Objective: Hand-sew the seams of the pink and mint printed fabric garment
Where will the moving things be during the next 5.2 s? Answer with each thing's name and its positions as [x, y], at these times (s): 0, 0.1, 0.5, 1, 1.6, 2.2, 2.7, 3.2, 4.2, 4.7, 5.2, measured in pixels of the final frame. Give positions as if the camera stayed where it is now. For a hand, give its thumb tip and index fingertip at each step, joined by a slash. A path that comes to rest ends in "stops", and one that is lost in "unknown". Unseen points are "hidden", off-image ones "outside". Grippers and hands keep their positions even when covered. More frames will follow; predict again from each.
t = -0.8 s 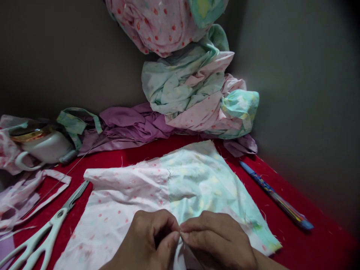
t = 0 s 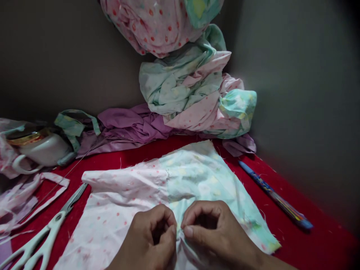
left hand: [182, 225]/[175, 237] [181, 224]/[175, 236] [179, 226]/[174, 234] [167, 228]/[179, 236] [179, 239]/[189, 228] [175, 232]/[186, 245] [174, 230]/[177, 247] [179, 234]/[191, 248] [174, 228]/[182, 243] [175, 228]/[180, 238] [180, 220]/[181, 237]
right hand: [184, 231]/[184, 231] [185, 233]/[185, 229] [179, 232]/[186, 229] [181, 241]/[185, 234] [185, 244]/[186, 234] [180, 253]/[186, 237] [182, 253]/[186, 234] [181, 253]/[189, 239] [180, 246]/[183, 225] [180, 232]/[183, 228] [181, 228]/[185, 225]

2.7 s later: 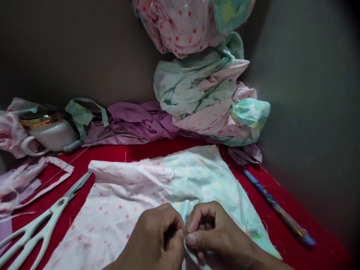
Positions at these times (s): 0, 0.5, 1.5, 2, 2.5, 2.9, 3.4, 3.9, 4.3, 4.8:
pink and mint printed fabric panel: [170, 201] [170, 202] [173, 199] [174, 200] [174, 198] [175, 196] stops
left hand: [179, 228]/[181, 245] [185, 233]/[196, 248] [179, 226]/[186, 242] [179, 226]/[184, 237] [185, 220]/[185, 236] [185, 218]/[184, 234] [188, 216]/[186, 234] [182, 223]/[187, 234] [192, 240]/[193, 233] [192, 215]/[187, 216]
right hand: [188, 251]/[190, 233] [186, 252]/[193, 239] [185, 244]/[188, 225] [187, 231]/[188, 228] [187, 227]/[190, 225] [191, 231]/[187, 222] [188, 227]/[192, 225] [191, 224]/[193, 224] [194, 226]/[196, 224] [189, 225]/[194, 226]

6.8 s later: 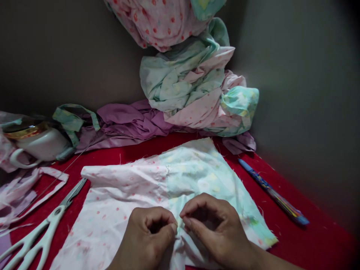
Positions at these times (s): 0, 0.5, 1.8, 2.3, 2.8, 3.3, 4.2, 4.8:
left hand: [179, 225]/[177, 240] [178, 223]/[175, 239] [174, 213]/[170, 231] [176, 225]/[176, 242] [185, 234]/[184, 252] [181, 227]/[188, 241] [172, 236]/[178, 254] [174, 230]/[180, 246]
right hand: [183, 220]/[183, 217] [184, 234]/[184, 234] [179, 232]/[186, 224] [183, 248]/[185, 233] [189, 267]/[190, 254] [183, 252]/[189, 239] [183, 263]/[190, 242] [184, 242]/[189, 228]

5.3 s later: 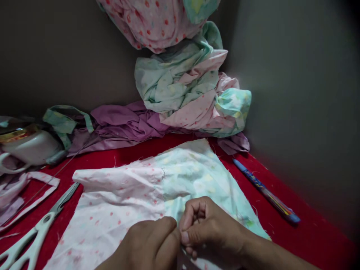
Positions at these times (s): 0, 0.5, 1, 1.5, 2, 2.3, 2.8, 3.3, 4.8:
left hand: [172, 241]/[177, 255] [174, 233]/[176, 231] [171, 233]/[186, 239] [172, 232]/[181, 244] [171, 226]/[177, 246] [168, 228]/[178, 240] [174, 233]/[184, 232] [181, 231]/[179, 237] [179, 216]/[177, 228]
right hand: [180, 241]/[185, 230] [180, 243]/[186, 231] [179, 246]/[185, 234] [178, 250]/[183, 237] [179, 241]/[185, 230] [180, 234]/[186, 227] [182, 233]/[188, 223] [181, 230]/[188, 223] [186, 228]/[188, 236]

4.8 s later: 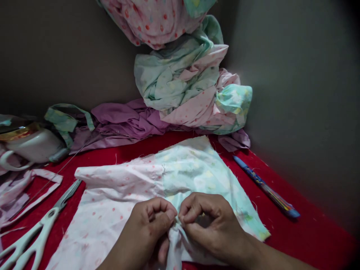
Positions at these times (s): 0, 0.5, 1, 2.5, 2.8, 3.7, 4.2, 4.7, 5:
left hand: [179, 210]/[177, 222] [184, 219]/[179, 227] [180, 217]/[174, 227] [175, 213]/[176, 223] [170, 212]/[172, 209] [172, 209]/[167, 221] [176, 212]/[173, 215] [173, 212]/[168, 227] [173, 222]/[172, 241]
right hand: [186, 222]/[188, 229] [181, 226]/[184, 234] [182, 221]/[188, 230] [176, 222]/[178, 226] [178, 216]/[180, 220] [176, 211]/[180, 215] [177, 212]/[181, 214] [176, 229]/[180, 215] [176, 240]/[179, 228]

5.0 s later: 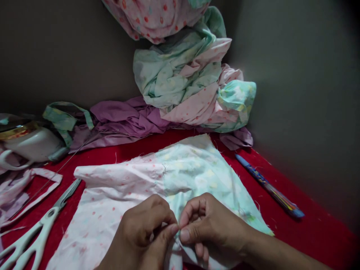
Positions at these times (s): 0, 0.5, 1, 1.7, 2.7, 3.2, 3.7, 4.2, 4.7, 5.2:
left hand: [174, 223]/[173, 243] [172, 222]/[179, 242] [176, 223]/[182, 240] [176, 227]/[184, 242] [181, 226]/[179, 248] [172, 231]/[180, 246] unknown
right hand: [178, 242]/[181, 228] [184, 243]/[182, 228] [184, 247]/[184, 231] [181, 243]/[184, 227] [183, 241]/[185, 227] [187, 242]/[187, 230] [186, 241]/[189, 227] [184, 227]/[183, 234] [185, 240]/[178, 238] [188, 234]/[183, 240]

